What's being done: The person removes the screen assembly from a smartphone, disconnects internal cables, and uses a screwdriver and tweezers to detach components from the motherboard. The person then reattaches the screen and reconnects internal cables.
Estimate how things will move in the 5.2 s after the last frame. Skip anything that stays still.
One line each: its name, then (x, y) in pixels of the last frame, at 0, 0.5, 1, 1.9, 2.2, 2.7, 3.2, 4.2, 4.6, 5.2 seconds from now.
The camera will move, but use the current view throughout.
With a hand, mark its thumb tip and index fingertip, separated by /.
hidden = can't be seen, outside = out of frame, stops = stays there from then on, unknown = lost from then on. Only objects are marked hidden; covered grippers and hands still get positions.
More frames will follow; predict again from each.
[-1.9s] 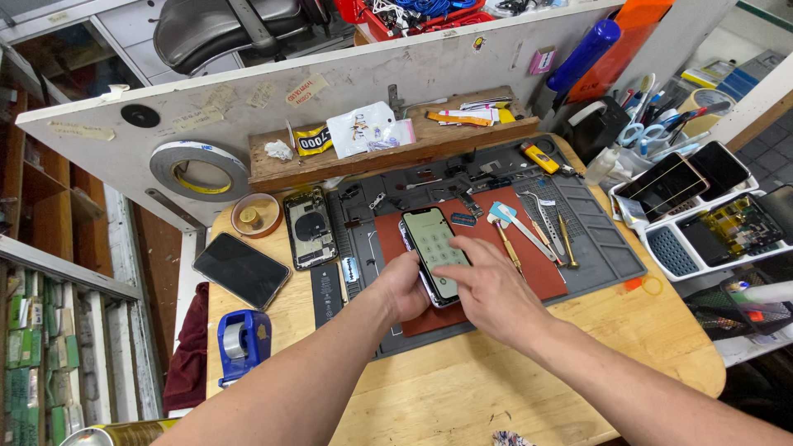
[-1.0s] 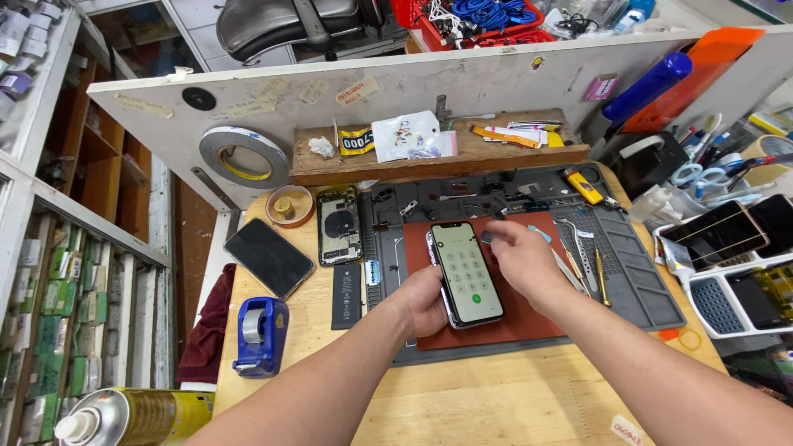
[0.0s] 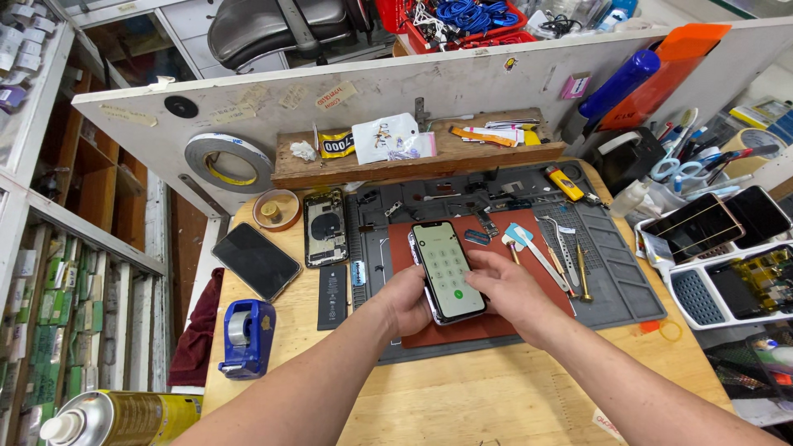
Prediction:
left hand: (437, 264)/(459, 263) (433, 264)/(456, 264) (438, 264)/(458, 267) (415, 244)/(455, 252) (412, 241)/(457, 248) (415, 241)/(457, 251) (421, 244)/(460, 251) (412, 245)/(456, 254) stops
right hand: (469, 275)/(468, 256) (473, 299)/(467, 267) (443, 295)/(461, 244) (438, 308)/(450, 247) (451, 263)/(462, 238) (467, 265)/(462, 243) (470, 264)/(464, 241) (465, 265)/(461, 244) stops

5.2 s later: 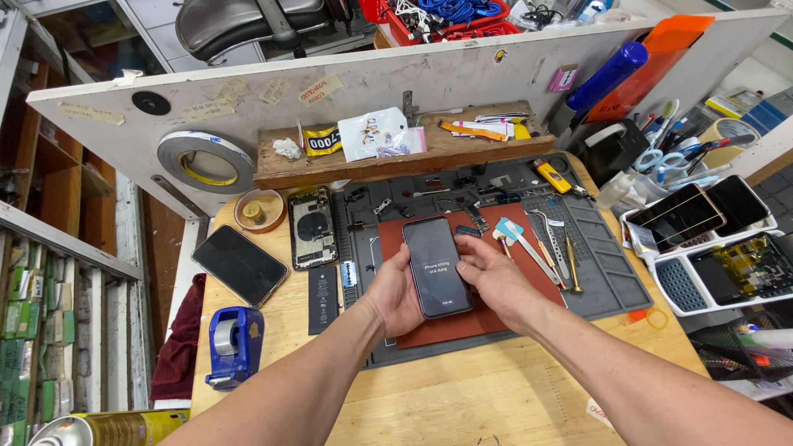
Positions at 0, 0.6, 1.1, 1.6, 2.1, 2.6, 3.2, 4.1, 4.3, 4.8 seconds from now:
smartphone screen assembly: (437, 266) (438, 265) (437, 265) (437, 265) (436, 266) (435, 265) (438, 260) (440, 268) (452, 273) (443, 250)
left hand: (403, 243)/(449, 252) (404, 242)/(449, 250) (405, 240)/(450, 249) (405, 241)/(450, 250) (407, 240)/(450, 249) (409, 237)/(452, 247) (415, 240)/(452, 245) (414, 293)/(414, 267) (425, 306)/(435, 237) (416, 254)/(422, 236)

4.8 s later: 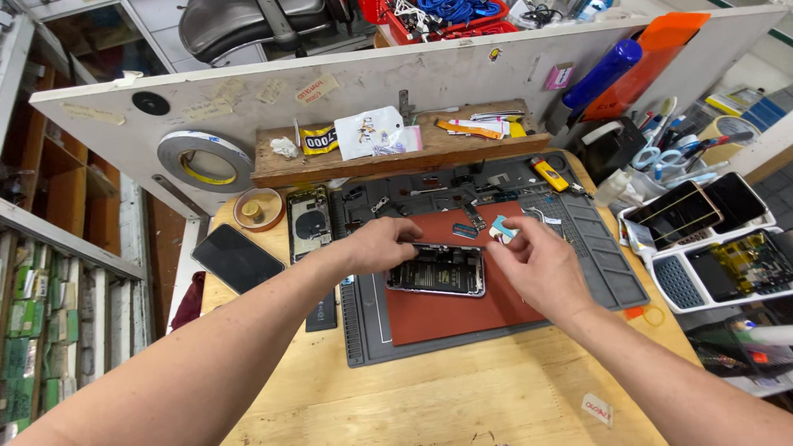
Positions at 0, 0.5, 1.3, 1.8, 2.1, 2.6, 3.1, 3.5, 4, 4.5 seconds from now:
right hand: (493, 250)/(505, 225) (493, 269)/(498, 249) (459, 269)/(464, 248) (447, 273)/(446, 257) (446, 274)/(438, 257) (447, 269)/(433, 254) (448, 269)/(435, 251) (432, 274)/(432, 267) (423, 270)/(423, 266) (423, 271)/(424, 267)

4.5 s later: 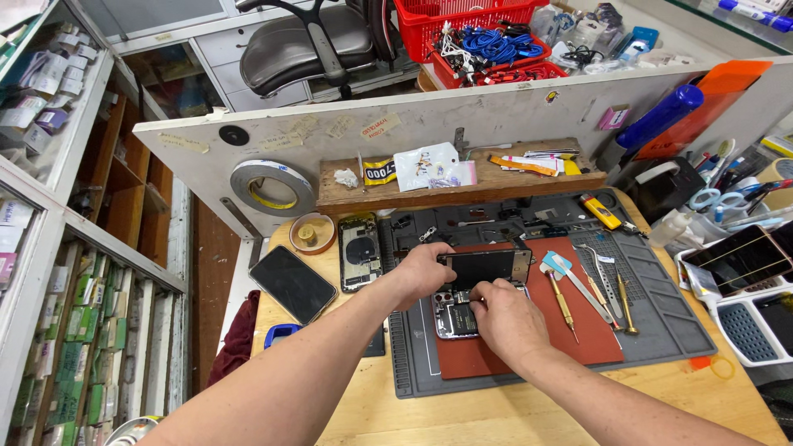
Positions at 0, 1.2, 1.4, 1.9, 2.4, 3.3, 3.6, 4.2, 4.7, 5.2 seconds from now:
right hand: (475, 303)/(474, 300) (477, 301)/(481, 291) (501, 295)/(503, 290) (492, 297)/(493, 297) (490, 298)/(492, 293) (484, 295)/(488, 289) (491, 295)/(491, 292) (492, 294)/(491, 292) (483, 297)/(487, 297) (491, 294)/(487, 288)

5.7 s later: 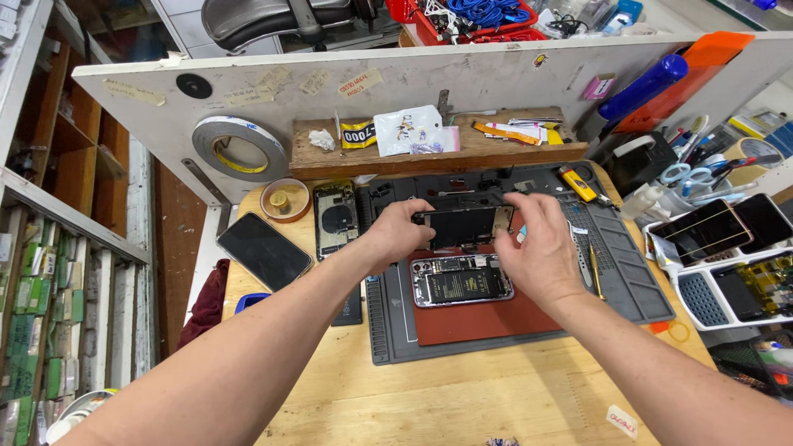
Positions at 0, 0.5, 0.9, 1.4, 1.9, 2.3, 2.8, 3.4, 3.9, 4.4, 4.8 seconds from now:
smartphone body with purple frame: (461, 280) (461, 280) (461, 280) (461, 280) (453, 276) (447, 265) (447, 269) stops
smartphone screen assembly: (462, 227) (516, 230) (616, 245) (624, 265) stops
left hand: (432, 235)/(439, 225) (440, 214)/(427, 174) (460, 295)/(465, 301) (464, 291)/(474, 306) (454, 289)/(465, 301) (450, 276)/(458, 275) (442, 273)/(438, 269) (441, 296)/(420, 282) stops
right hand: (499, 228)/(507, 192) (530, 234)/(523, 235) (640, 244)/(633, 246) (633, 270)/(648, 259) (486, 304)/(459, 237) (471, 301)/(489, 242) (484, 281)/(481, 249) (474, 290)/(468, 259) (475, 283)/(455, 252) (483, 276)/(478, 246) (475, 256)/(474, 234)

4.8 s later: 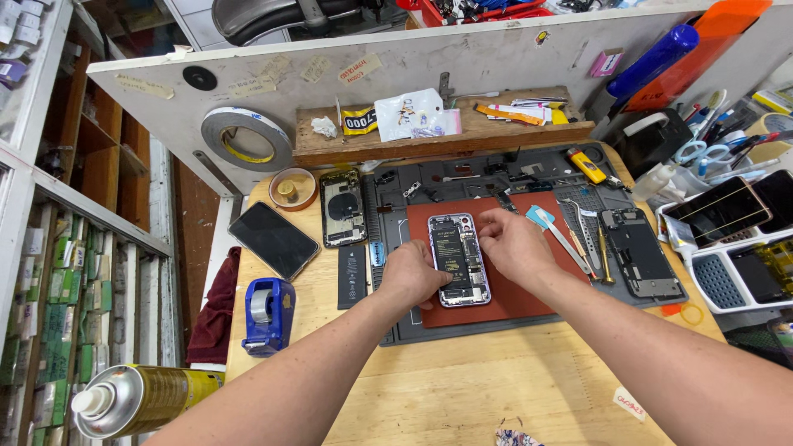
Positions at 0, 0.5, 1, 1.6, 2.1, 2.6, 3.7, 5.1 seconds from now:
long metal tweezers: (563, 240) (560, 236) (558, 231) (524, 212) (498, 190) (489, 196) (496, 207) (486, 247)
right hand: (486, 241)/(485, 218) (511, 220)/(514, 215) (563, 248)/(569, 236) (527, 210)/(514, 192) (490, 201)/(484, 200) (483, 212)/(477, 210) (486, 218)/(482, 217) (473, 248)/(465, 233)

